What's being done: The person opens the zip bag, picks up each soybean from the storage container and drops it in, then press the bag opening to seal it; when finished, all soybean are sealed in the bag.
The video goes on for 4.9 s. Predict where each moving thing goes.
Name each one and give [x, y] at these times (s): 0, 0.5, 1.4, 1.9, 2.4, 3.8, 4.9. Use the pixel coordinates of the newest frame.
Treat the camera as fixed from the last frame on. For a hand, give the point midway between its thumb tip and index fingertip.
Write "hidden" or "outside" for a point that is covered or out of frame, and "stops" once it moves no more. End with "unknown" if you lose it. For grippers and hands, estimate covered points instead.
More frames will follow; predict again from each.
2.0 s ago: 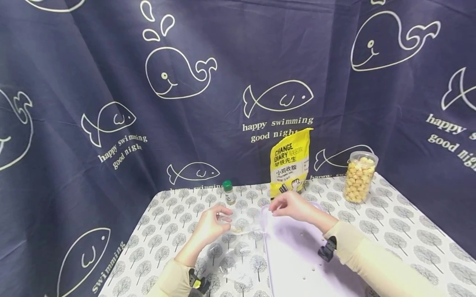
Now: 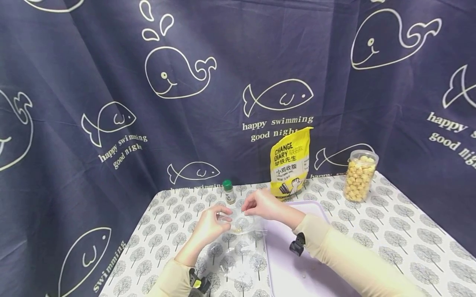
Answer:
soybean: hidden hidden [322, 238] [302, 223] [253, 210] hidden hidden
soybean: [323, 245] [323, 245] [323, 245] [323, 245] hidden [320, 243] [254, 215]
right hand: [250, 214] [266, 203] [328, 241] [308, 225] [259, 211] [325, 245] [260, 215]

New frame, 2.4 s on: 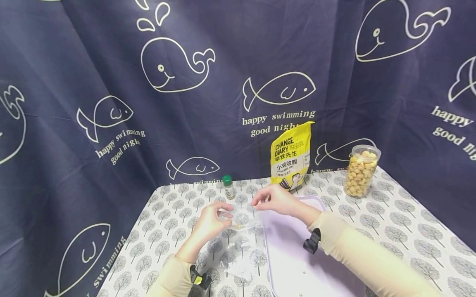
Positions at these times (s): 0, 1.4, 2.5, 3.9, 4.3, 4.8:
soybean: hidden [321, 239] [254, 212] hidden hidden hidden
soybean: [320, 258] [320, 258] hidden [319, 257] [306, 243] [255, 211]
right hand: [260, 207] [325, 241] [260, 212] [324, 260] [310, 243] [262, 213]

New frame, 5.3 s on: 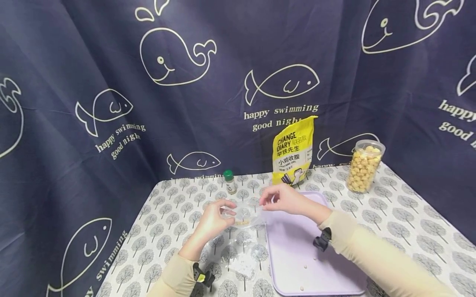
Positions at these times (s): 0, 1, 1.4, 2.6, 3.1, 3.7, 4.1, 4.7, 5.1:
soybean: [305, 266] [304, 267] [283, 233] hidden hidden hidden hidden hidden hidden
soybean: [315, 258] [315, 258] [315, 258] [315, 258] [314, 258] [294, 235] [260, 212] hidden hidden
right hand: [267, 210] [307, 270] [288, 235] [308, 240] [319, 261] [298, 237] [266, 214] [268, 221] [298, 269]

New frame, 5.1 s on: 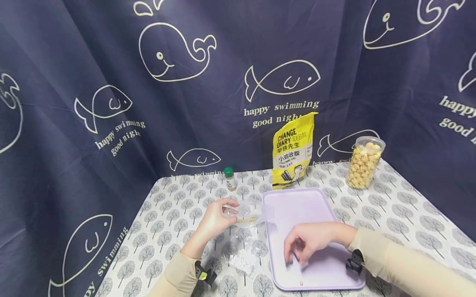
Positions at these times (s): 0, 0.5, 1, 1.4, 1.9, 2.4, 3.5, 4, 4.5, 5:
soybean: [301, 283] [301, 283] [301, 283] [296, 275] [260, 210] hidden hidden hidden hidden hidden
left hand: [241, 213] [241, 213] [241, 212] [241, 213] [241, 212] [240, 211] [225, 198] [222, 195] [262, 191] [258, 195]
right hand: [298, 265] [305, 282] [305, 285] [300, 276] [267, 215] [257, 202] [266, 195] [267, 192] [264, 194] [262, 195]

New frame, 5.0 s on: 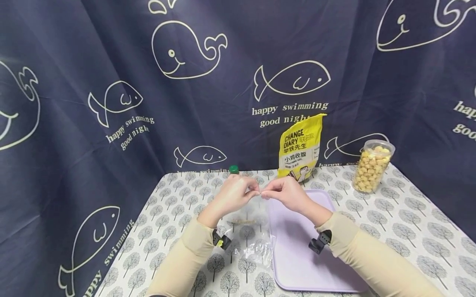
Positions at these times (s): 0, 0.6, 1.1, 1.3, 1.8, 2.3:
left hand: [264, 194] [255, 194] [238, 195] [231, 194] [221, 194] [224, 191]

